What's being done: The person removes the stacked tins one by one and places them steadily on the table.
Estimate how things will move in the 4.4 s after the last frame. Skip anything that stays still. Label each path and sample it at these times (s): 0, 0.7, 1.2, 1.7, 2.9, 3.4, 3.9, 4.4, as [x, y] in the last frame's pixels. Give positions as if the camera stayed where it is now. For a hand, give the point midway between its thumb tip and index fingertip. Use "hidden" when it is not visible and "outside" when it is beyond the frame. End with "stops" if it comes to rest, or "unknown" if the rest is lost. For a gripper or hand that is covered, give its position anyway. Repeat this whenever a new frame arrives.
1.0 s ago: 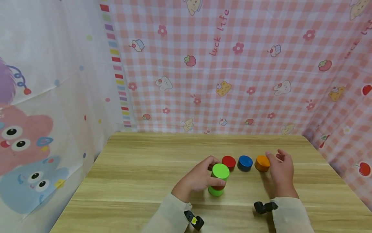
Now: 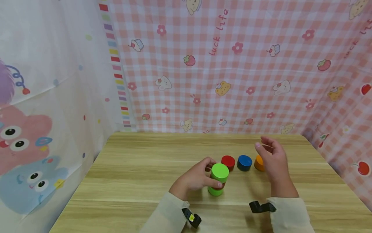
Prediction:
right hand: [255, 138] [238, 146] [229, 154] [224, 160] [217, 169] [216, 169] [216, 169] [219, 167]

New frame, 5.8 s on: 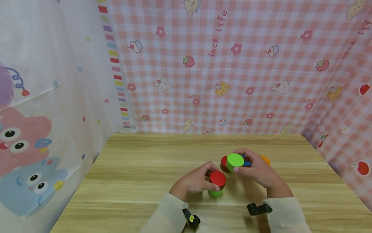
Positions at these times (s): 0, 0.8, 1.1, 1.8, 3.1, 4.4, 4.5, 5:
green round tin: [235, 162] [246, 156] [252, 154] [263, 152] [281, 159] [279, 163] stops
right hand: [230, 159] [240, 151] [246, 149] [256, 147] [277, 152] [276, 158] [276, 158] [280, 155]

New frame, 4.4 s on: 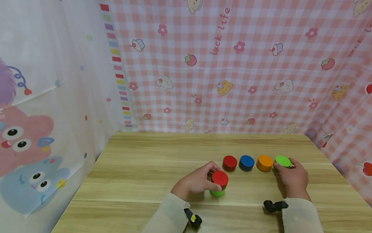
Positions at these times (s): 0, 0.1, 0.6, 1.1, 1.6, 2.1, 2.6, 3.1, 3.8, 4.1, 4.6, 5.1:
red round tin: [220, 179] [220, 179] [220, 179] [220, 179] [220, 179] [220, 179] [220, 179] [220, 179] [220, 180] [220, 180] [220, 179] [226, 173]
left hand: [219, 177] [219, 177] [219, 177] [219, 177] [218, 178] [217, 181] [216, 183] stops
right hand: [279, 158] [279, 158] [283, 155] [281, 144] [260, 139] [245, 142] [231, 151] [221, 165] [217, 175] [216, 175] [216, 176] [222, 169]

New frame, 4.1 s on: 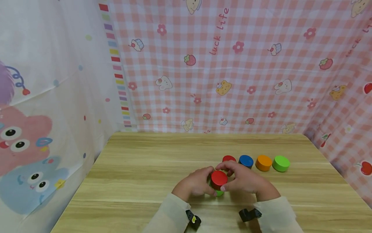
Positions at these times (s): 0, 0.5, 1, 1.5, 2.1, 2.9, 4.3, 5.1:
red round tin: [219, 179] [219, 179] [225, 173] [236, 165] [251, 158] [281, 153] [302, 164] [299, 166]
green round tin: [219, 192] [219, 192] [219, 192] [219, 192] [219, 192] [219, 192] [217, 186] [217, 183]
right hand: [216, 175] [216, 176] [221, 169] [231, 161] [245, 155] [278, 148] [298, 159] [296, 160]

